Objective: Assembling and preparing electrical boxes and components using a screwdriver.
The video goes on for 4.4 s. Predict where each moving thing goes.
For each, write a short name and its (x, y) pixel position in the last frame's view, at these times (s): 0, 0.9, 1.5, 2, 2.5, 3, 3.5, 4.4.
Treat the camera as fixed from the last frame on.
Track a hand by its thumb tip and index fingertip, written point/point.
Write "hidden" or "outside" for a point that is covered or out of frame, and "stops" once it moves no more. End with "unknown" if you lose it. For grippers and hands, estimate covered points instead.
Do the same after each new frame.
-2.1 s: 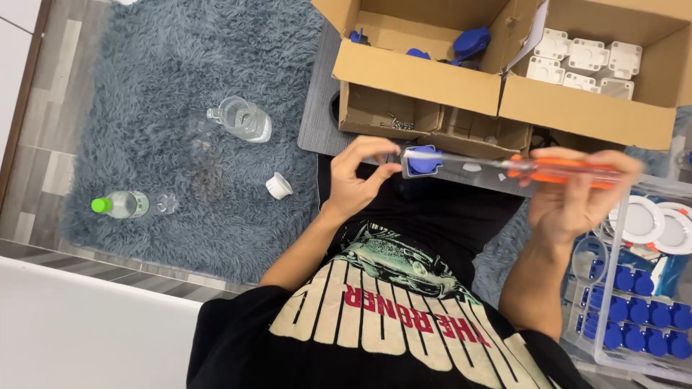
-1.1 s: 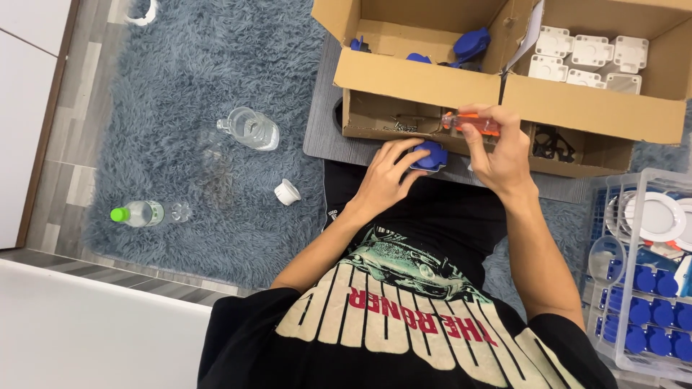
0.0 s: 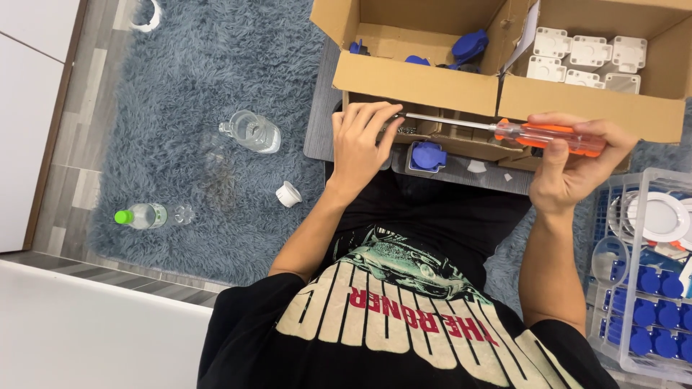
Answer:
orange-handled screwdriver: (514, 131) (526, 128) (530, 127) (546, 120) (503, 116) (492, 105) stops
small metal screw: (400, 115) (402, 112) (408, 131) (463, 147) (446, 144) (441, 141) hidden hidden
left hand: (399, 118)/(399, 109) (394, 122)/(395, 116) (400, 136)/(405, 130) (442, 179)/(439, 152) (444, 180)/(436, 163) (439, 171)/(432, 165) stops
right hand: (561, 138)/(582, 130) (591, 133)/(607, 126) (557, 125)/(602, 105) (564, 111)/(591, 96) (513, 106)/(534, 82) (491, 113)/(515, 61) (452, 111)/(520, 51) (460, 106)/(501, 60)

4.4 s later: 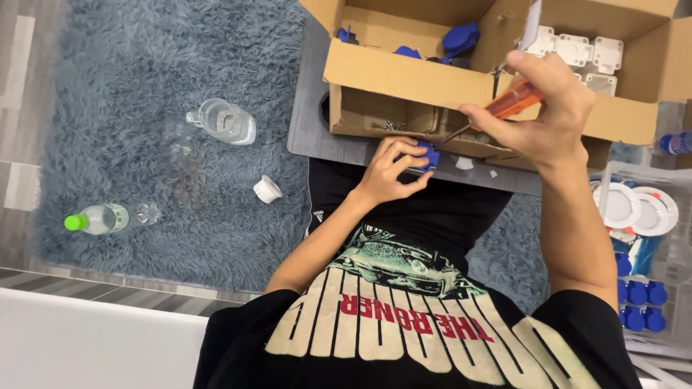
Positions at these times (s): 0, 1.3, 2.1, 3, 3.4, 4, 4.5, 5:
orange-handled screwdriver: (504, 106) (506, 110) (497, 111) (503, 116) (498, 114) (496, 123) (488, 119) (519, 112)
right hand: (464, 105)/(513, 60) (513, 123)/(517, 47) (489, 115)/(501, 51) (500, 118)/(504, 62) (471, 122)/(500, 71) (492, 135)/(493, 78) (457, 128)/(499, 80) (530, 115)/(588, 89)

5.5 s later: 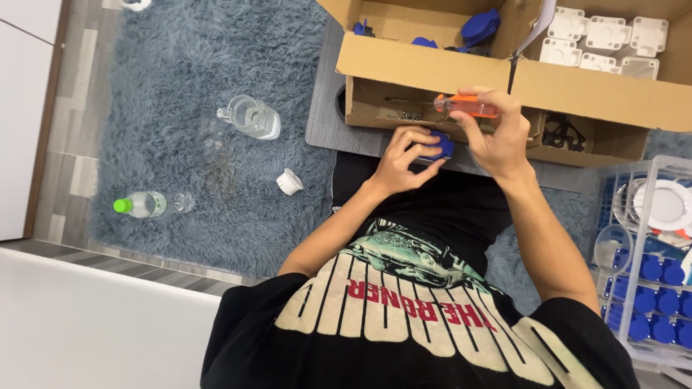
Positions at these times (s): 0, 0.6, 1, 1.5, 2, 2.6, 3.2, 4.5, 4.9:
orange-handled screwdriver: (458, 105) (476, 116) (487, 116) (511, 126) (517, 130) (520, 128) (532, 135) (551, 143) (558, 149)
small metal screw: hidden hidden hidden (406, 102) (405, 100) (402, 100) (406, 116) (419, 156) (448, 171)
left hand: (444, 159)/(442, 151) (443, 159)/(442, 151) (442, 158)/(442, 150) (412, 128)/(404, 108) (399, 104)/(404, 91) (395, 103)/(395, 101) (401, 118)/(402, 112) (418, 161)/(416, 158) (441, 179)/(439, 155)
right hand: (449, 111)/(480, 98) (472, 119)/(504, 107) (480, 118)/(515, 107) (537, 135)/(573, 134) (548, 143)/(582, 139) (556, 138)/(590, 135) (581, 146)/(608, 139) (587, 143)/(660, 106) (591, 150)/(606, 128)

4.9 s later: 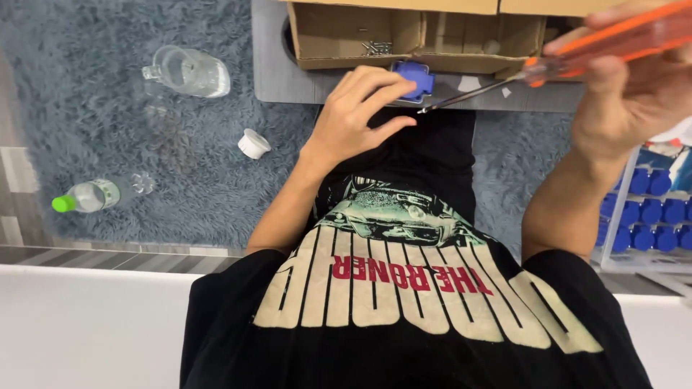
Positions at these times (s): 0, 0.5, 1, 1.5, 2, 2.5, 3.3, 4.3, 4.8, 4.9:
orange-handled screwdriver: (562, 63) (527, 46) (495, 54) (487, 59) (487, 54) (486, 64) (491, 50) (491, 53) (482, 77) (482, 69)
small metal screw: (423, 110) (421, 102) (418, 92) (415, 99) (416, 99) (416, 100) hidden hidden hidden hidden
left hand: (417, 119)/(411, 88) (425, 108)/(415, 85) (421, 97)/(411, 83) stops
right hand: (607, 59)/(630, 24) (527, 53)/outside (461, 64)/(540, 2) (491, 73)/outside (458, 61)/outside (461, 60)/outside (441, 53)/outside (430, 79)/outside (482, 93)/(489, 26) (468, 87)/(491, 21)

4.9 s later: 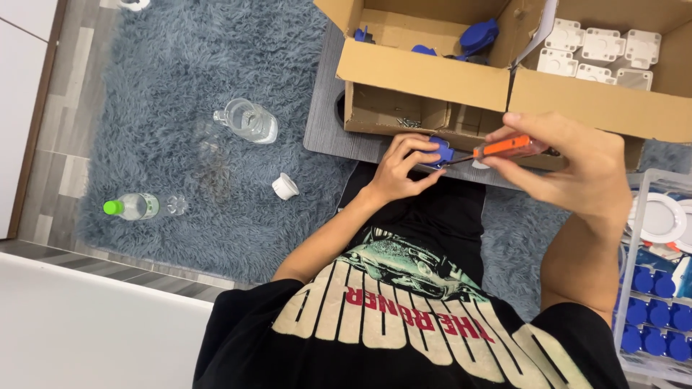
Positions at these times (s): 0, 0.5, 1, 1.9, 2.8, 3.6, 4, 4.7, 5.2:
orange-handled screwdriver: (498, 149) (505, 150) (500, 154) (498, 153) (496, 150) (551, 142) (478, 120) (513, 148) (504, 178)
small metal screw: hidden hidden hidden hidden hidden hidden hidden (414, 107) (392, 154)
left hand: (444, 170)/(436, 160) (443, 171)/(436, 159) (444, 171)/(436, 159) (443, 170)/(436, 159) (444, 171)/(437, 159) (445, 171)/(436, 160) (442, 169)/(441, 159) (409, 161)/(407, 153) (400, 160)/(405, 145)
right hand: (487, 161)/(506, 118) (461, 157)/(525, 112) (493, 171)/(510, 125) (483, 170)/(508, 126) (476, 150)/(508, 121) (553, 157)/(626, 119) (479, 124)/(513, 115) (529, 150)/(568, 161) (527, 186)/(566, 180)

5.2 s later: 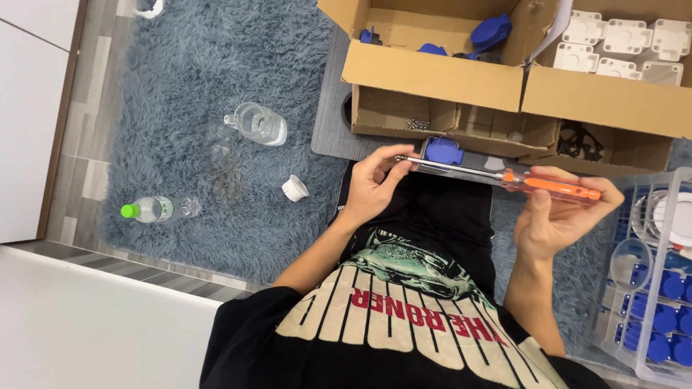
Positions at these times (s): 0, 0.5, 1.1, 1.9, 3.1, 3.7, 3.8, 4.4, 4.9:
orange-handled screwdriver: (517, 182) (520, 185) (506, 183) (370, 145) (415, 144) (443, 161) (443, 162) (437, 158) (440, 165)
electrical box with blue lid: (441, 152) (441, 152) (441, 152) (441, 152) (444, 156) (447, 164) stops
small metal screw: (399, 158) (405, 166) (407, 188) (411, 177) hidden hidden hidden hidden hidden
left hand: (408, 164)/(412, 149) (404, 174)/(401, 166) (429, 203)/(432, 164) (393, 162)/(343, 112) (426, 156)/(414, 124) (465, 182)/(464, 144) (464, 182)/(463, 147) (462, 171)/(463, 136) (461, 187)/(472, 141)
right hand: (541, 190)/(583, 184) (542, 193)/(587, 187) (519, 182)/(563, 164) (437, 176)/(461, 151) stops

